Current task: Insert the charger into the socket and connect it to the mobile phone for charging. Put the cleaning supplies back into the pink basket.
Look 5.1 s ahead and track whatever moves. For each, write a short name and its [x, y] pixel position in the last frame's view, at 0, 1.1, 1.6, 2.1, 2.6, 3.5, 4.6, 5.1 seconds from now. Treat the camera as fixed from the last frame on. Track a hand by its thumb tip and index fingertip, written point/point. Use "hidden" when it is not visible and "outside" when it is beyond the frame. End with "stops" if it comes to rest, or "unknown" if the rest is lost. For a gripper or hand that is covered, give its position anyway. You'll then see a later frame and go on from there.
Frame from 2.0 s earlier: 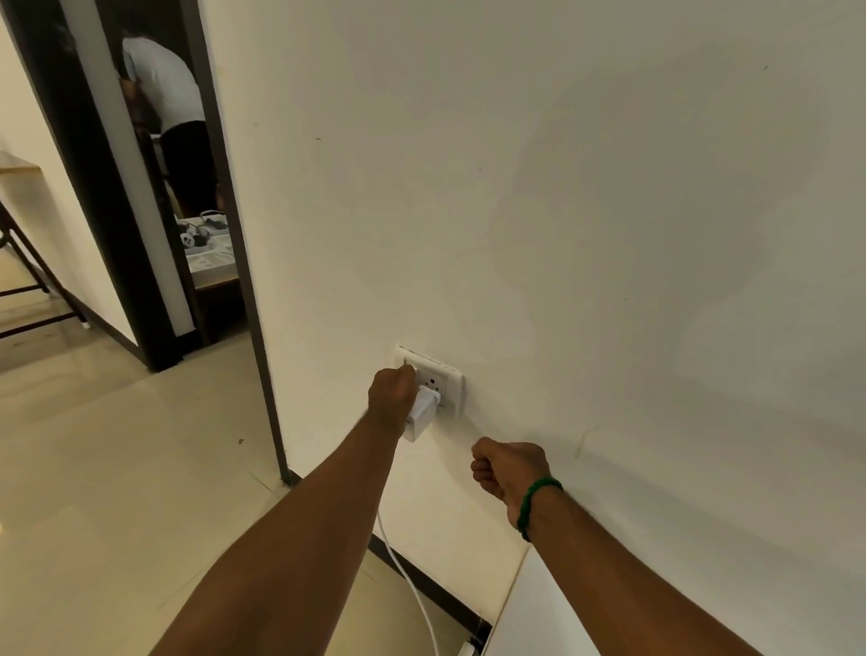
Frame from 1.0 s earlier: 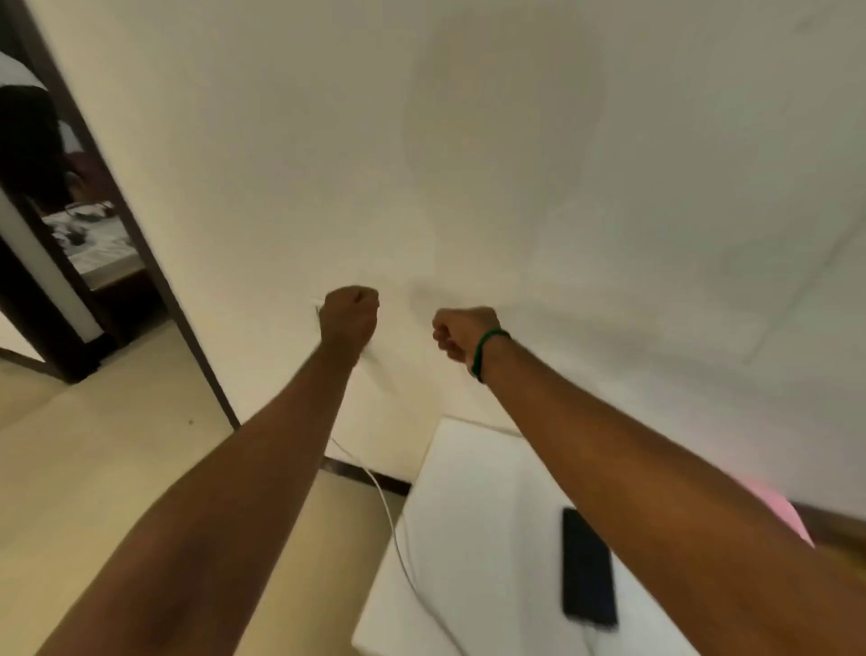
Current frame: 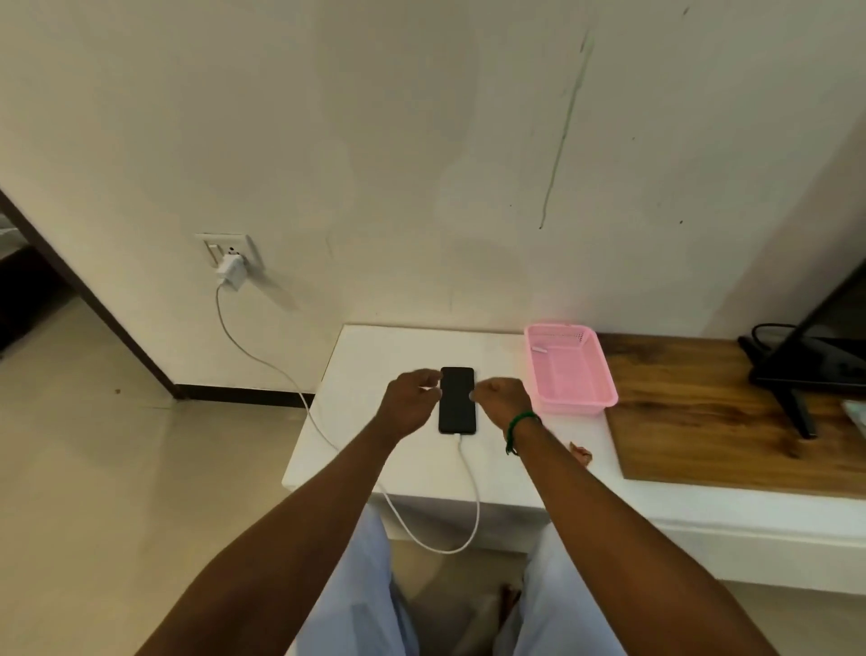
white charging cable: [332, 444] [332, 444] [335, 451] [295, 446] [273, 458] [269, 460] [275, 465] [275, 465]
left hand: [437, 392]/[438, 377] [413, 502]/[415, 478] [380, 470]/[377, 460] [347, 470]/[334, 463] [318, 477]/[306, 471] [322, 466]/[305, 446] [423, 488]/[414, 464] [452, 462]/[451, 440]
right hand: [471, 396]/[472, 402] [463, 499]/[471, 477] [464, 492]/[472, 471] [418, 512]/[427, 501] [408, 537]/[401, 525] [422, 518]/[412, 510] [475, 497]/[487, 481] [498, 469]/[499, 455]

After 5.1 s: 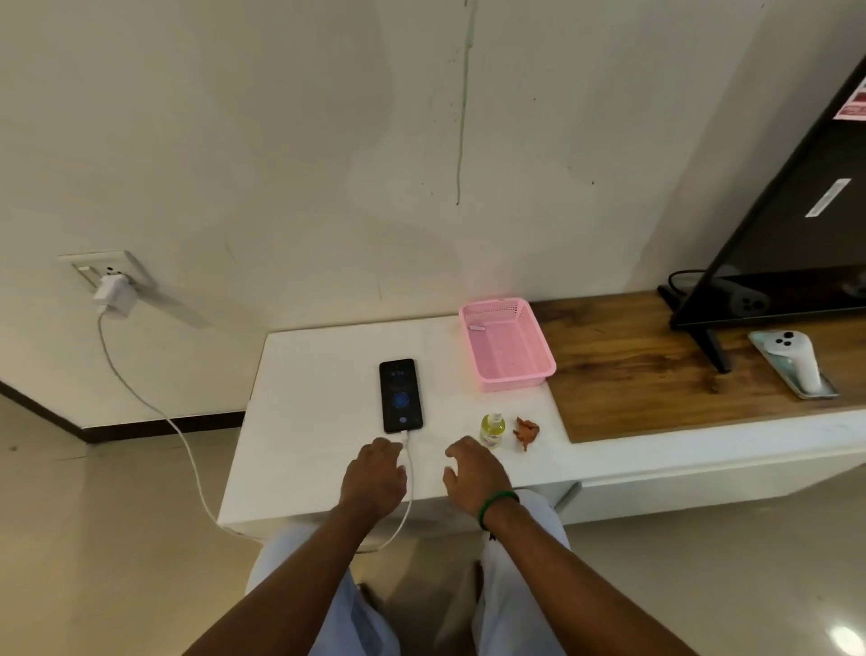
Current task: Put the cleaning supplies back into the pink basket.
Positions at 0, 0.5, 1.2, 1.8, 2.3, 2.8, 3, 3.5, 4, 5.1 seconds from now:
small spray bottle of yellow liquid: [491, 430] [491, 430] [493, 428] [452, 434] stops
small clear bottle cap: hidden hidden hidden hidden hidden [480, 399] [485, 398] [462, 414] [459, 419] [458, 423]
left hand: [400, 464]/[397, 440] [488, 445]/[472, 410] [507, 436]/[493, 414] [465, 442]/[453, 423] [460, 444]/[451, 426] [466, 445]/[456, 424] [470, 443]/[460, 424] [469, 440]/[463, 425] stops
right hand: [447, 463]/[447, 448] [553, 425]/[547, 415] [515, 426]/[515, 413] [472, 436]/[458, 408] [460, 424]/[457, 418] [476, 401]/[476, 387] [477, 398]/[477, 390] [457, 415]/[456, 404] [455, 416]/[455, 412] [453, 426]/[454, 412]

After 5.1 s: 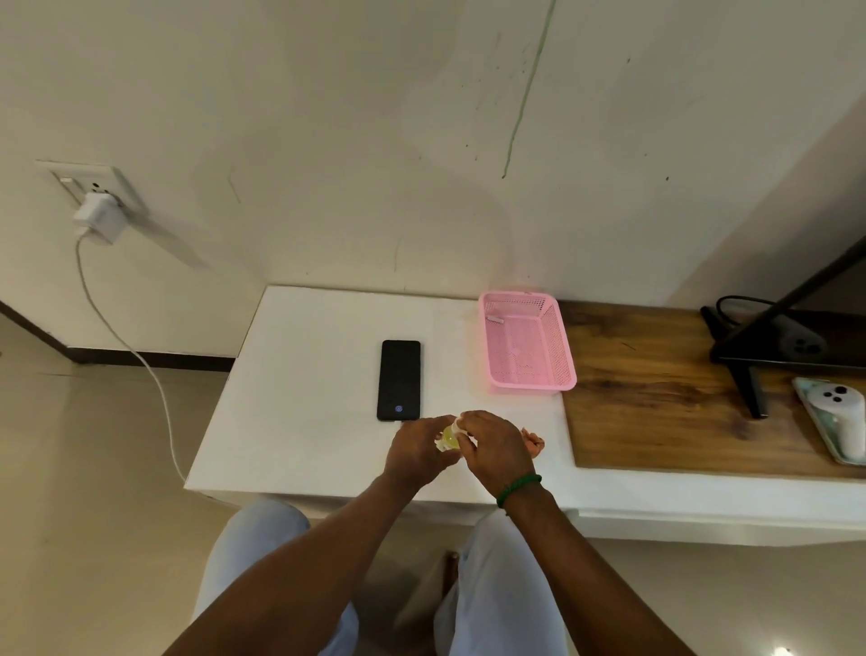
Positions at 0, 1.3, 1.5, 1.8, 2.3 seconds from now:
small spray bottle of yellow liquid: [448, 438] [488, 395] [511, 337] [511, 303] [509, 313]
crumpled orange-brown cloth: [533, 442] [548, 397] [563, 344] [545, 311] [520, 323]
small clear bottle cap: [459, 429] [487, 382] [511, 324] [512, 293] [510, 305]
left hand: [466, 443]/[458, 427] [501, 411]/[490, 385] [523, 355]/[511, 332] [517, 319]/[508, 302] [516, 324]/[504, 306]
right hand: [453, 433]/[456, 416] [541, 397]/[542, 391] [559, 342]/[558, 338] [545, 308]/[544, 307] [524, 314]/[526, 319]

